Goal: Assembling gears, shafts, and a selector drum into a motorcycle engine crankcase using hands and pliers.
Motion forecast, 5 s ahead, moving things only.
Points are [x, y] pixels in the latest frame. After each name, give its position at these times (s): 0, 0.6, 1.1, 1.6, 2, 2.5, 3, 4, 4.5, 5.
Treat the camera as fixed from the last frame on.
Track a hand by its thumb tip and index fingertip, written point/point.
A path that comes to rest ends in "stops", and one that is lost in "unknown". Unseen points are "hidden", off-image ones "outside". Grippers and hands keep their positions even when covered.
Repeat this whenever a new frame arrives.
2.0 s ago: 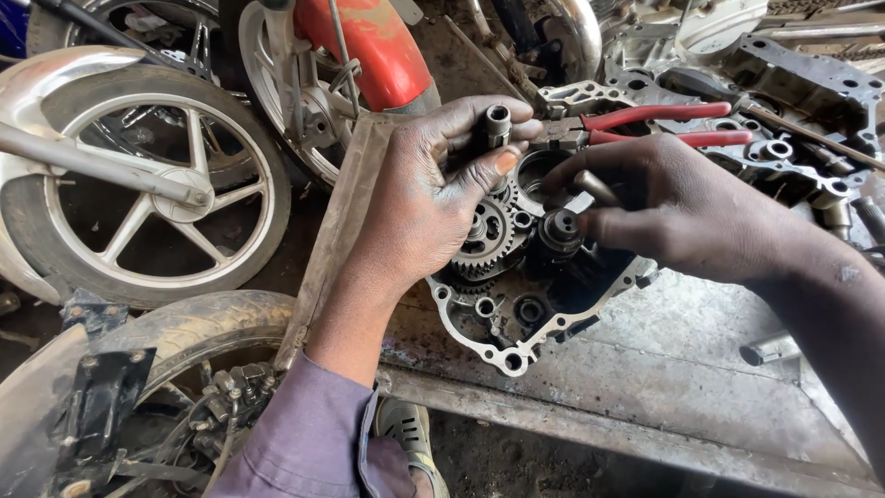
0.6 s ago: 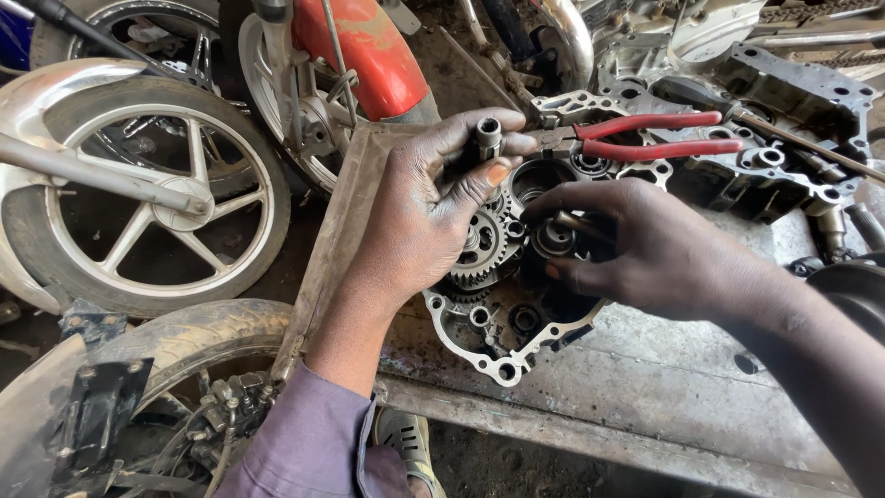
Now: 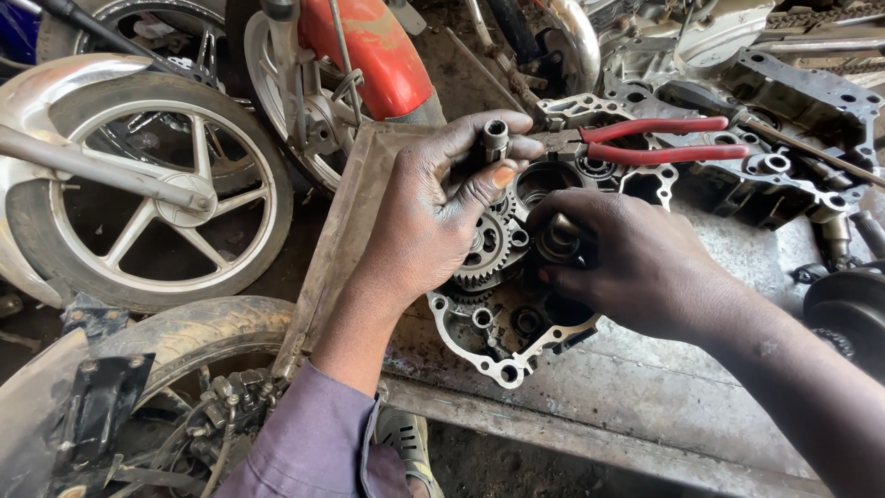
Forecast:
thin steel rod: [570, 228] [576, 207] [583, 184] [619, 198] [548, 218] [525, 208] [524, 209] [530, 216] [529, 223] hidden
left hand: [514, 163]/[529, 123] [511, 159]/[525, 123] [515, 159]/[525, 129] [517, 159]/[526, 128] [516, 159]/[528, 129] [512, 157]/[525, 127] [515, 157]/[529, 122] [518, 162]/[529, 119] [513, 165]/[529, 118] [496, 152]/[522, 109]
right hand: [545, 278]/[531, 222] [511, 277]/[518, 220] [605, 156]/[573, 188] [666, 130]/[656, 140] [572, 204]/[551, 189] [522, 211]/[505, 162] [530, 212]/[512, 177] [536, 195]/[525, 161] [536, 192]/[518, 177] [527, 211]/[507, 160]

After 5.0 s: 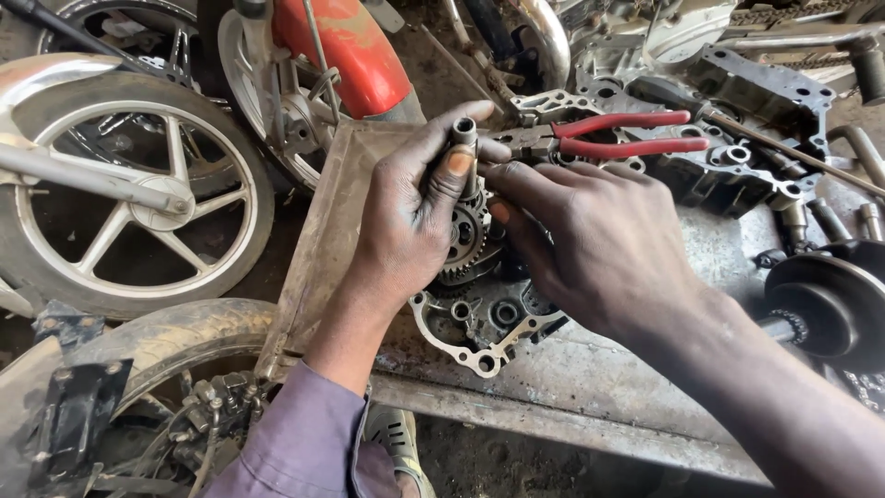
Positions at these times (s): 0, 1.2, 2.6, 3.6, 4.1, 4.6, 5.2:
left hand: [465, 149]/[492, 106] [472, 143]/[498, 104] [474, 146]/[497, 108] [474, 148]/[497, 108] [472, 144]/[499, 113] [472, 147]/[496, 133] [492, 157]/[477, 132]
right hand: [499, 205]/[479, 156] [492, 205]/[492, 206] [494, 235]/[503, 218] [489, 220]/[503, 228] [493, 229]/[508, 222] [532, 263]/[513, 204] [521, 275]/[517, 204]

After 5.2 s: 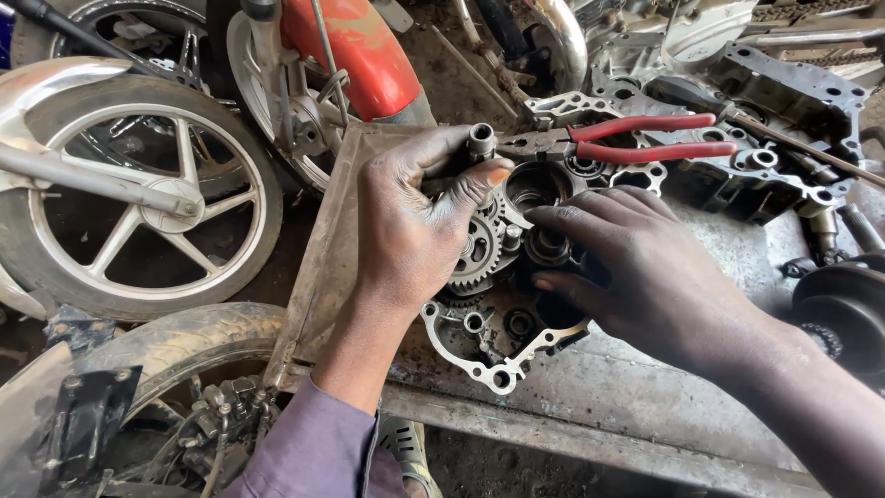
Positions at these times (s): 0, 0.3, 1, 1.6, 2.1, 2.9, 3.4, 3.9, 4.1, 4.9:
red-handled pliers: [604, 141] [604, 141] [604, 141] [604, 141] [604, 141] [604, 141] [604, 141] [606, 177] [625, 144] [682, 211]
hollow splined gear shaft: [481, 152] [479, 155] [480, 155] [479, 150] [481, 146] [480, 171] [502, 188] [490, 190] [493, 190] [512, 176]
thin steel rod: [512, 237] [512, 237] [512, 237] [512, 237] [512, 237] [512, 238] [528, 253] [521, 255] [522, 254] [536, 245]
dark cylindrical selector drum: [548, 245] [546, 247] [547, 242] [545, 244] [546, 244] [547, 246] [564, 255] [561, 256] [561, 257] [571, 250]
left hand: [507, 165]/[492, 138] [514, 169]/[487, 150] [487, 151]/[517, 98] [504, 145]/[507, 155] [514, 136]/[486, 172] [401, 189]/[398, 194] [414, 187]/[433, 184] [431, 215]/[425, 213] [432, 214]/[427, 214] [432, 195]/[434, 194]
right hand: [536, 286]/[532, 212] [549, 276]/[526, 219] [531, 274]/[525, 216] [531, 271]/[525, 218] [535, 274]/[529, 216] [649, 177]/[709, 117] [699, 164]/[827, 48] [651, 222]/[656, 178] [673, 205]/[682, 176] [689, 232]/[679, 198]

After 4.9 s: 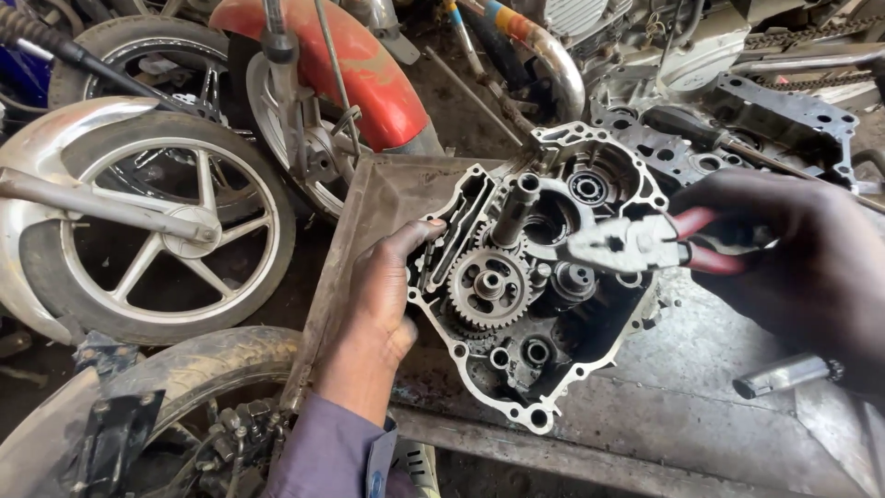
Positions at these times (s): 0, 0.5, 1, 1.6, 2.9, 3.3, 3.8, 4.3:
red-handled pliers: [678, 242] [671, 235] [659, 249] [659, 248] [580, 273] [579, 257] [582, 271] [601, 250]
right hand: [685, 261]/[675, 229] [668, 241]/[673, 203] [712, 195]/[676, 195] [754, 233]/[676, 191] [590, 285]/[616, 238] [598, 259]/[627, 234] [587, 285]/[599, 217] [626, 272]/[613, 228]

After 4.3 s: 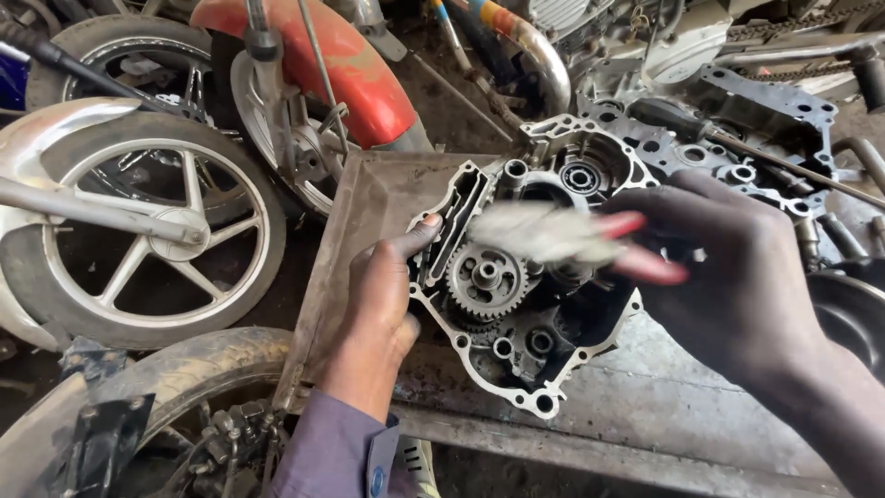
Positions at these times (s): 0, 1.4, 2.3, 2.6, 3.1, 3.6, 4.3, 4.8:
engine crankcase half with gears: [535, 263] [545, 268] [544, 270] [546, 264] [545, 270] [545, 266] [527, 270] [506, 248]
red-handled pliers: [595, 239] [649, 153] [614, 199] [556, 244] [566, 257] [707, 174] [690, 286] [707, 263]
hollow splined gear shaft: [507, 191] [511, 208] [509, 217] [520, 205] [518, 209] [514, 208] [497, 213] [517, 197]
thin steel rod: hidden hidden hidden hidden hidden [545, 269] [528, 274] [528, 252]
dark cylindrical selector drum: hidden [575, 267] [575, 269] [575, 270] [576, 270] [577, 271] [559, 277] [553, 255]
left hand: [444, 224]/[431, 223] [447, 222]/[432, 233] [446, 227]/[439, 229] [450, 225]/[449, 229] [448, 230]/[445, 226] [449, 226]/[439, 226] [438, 229]/[420, 220] [426, 199]/[402, 210]
right hand: [621, 261]/[606, 218] [658, 179]/[687, 157] [623, 198]/[640, 181] [586, 267]/[617, 242] [588, 271]/[629, 241] [707, 231]/[718, 221] [639, 247]/[655, 198] [585, 233]/[598, 212]

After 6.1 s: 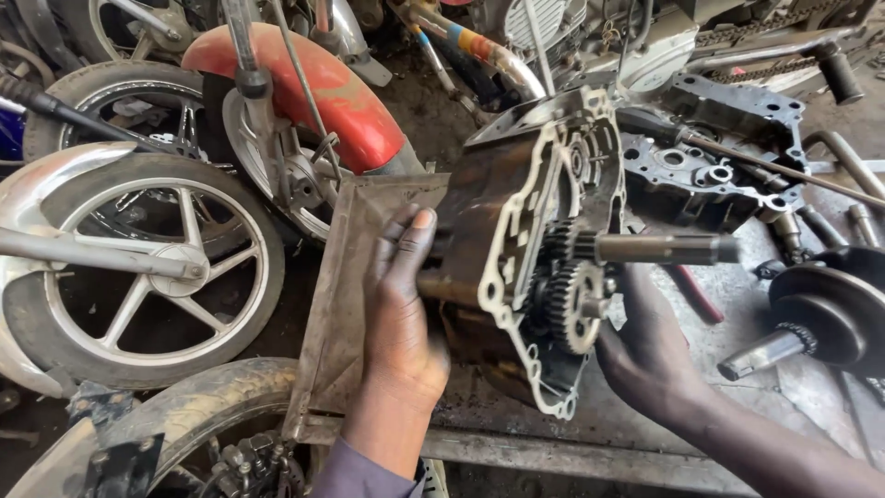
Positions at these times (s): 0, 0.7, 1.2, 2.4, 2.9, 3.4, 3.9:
engine crankcase half with gears: [526, 252] [492, 249] [490, 235] [484, 252] [480, 249] [480, 247] [472, 245]
hollow splined gear shaft: [650, 249] [588, 179] [615, 178] [602, 249] stops
left hand: [425, 220]/[420, 208] [389, 231]/[420, 226] [390, 221]/[397, 199] [440, 326]/[431, 288] [445, 300]/[444, 279] [439, 293]/[447, 283] [414, 296]/[434, 280]
right hand: [581, 304]/[587, 234] [555, 262]/[555, 206] [547, 258]/[546, 218] [632, 248]/[643, 252] [638, 253]/[669, 279] [635, 244]/[657, 299] [625, 233]/[669, 306]

